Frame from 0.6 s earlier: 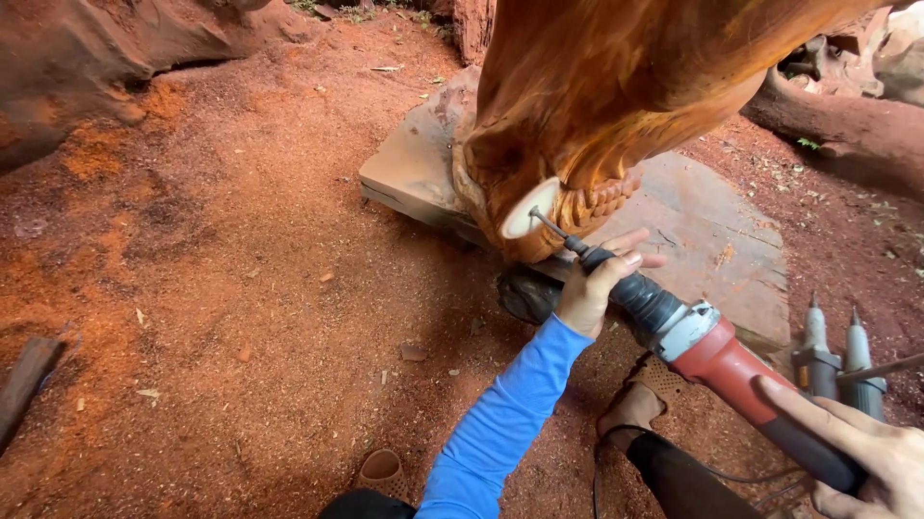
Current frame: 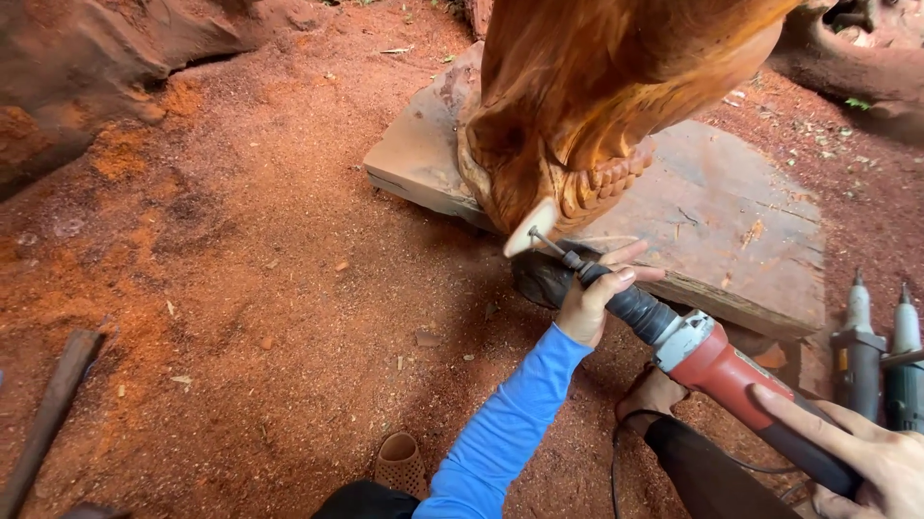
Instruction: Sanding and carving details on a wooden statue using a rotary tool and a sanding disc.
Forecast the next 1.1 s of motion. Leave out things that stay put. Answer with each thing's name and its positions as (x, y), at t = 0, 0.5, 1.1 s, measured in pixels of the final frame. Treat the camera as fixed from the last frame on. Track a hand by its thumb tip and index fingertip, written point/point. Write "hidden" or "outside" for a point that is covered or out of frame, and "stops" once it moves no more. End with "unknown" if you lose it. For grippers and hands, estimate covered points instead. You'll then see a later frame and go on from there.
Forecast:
red rotary grinder with sanding disc: (694, 350) (652, 356) (681, 419)
left hand: (628, 273)/(648, 248) (594, 288)/(620, 281) (698, 340)/(690, 321)
right hand: (835, 489)/(761, 384) (757, 473)/(710, 387) outside/(681, 441)

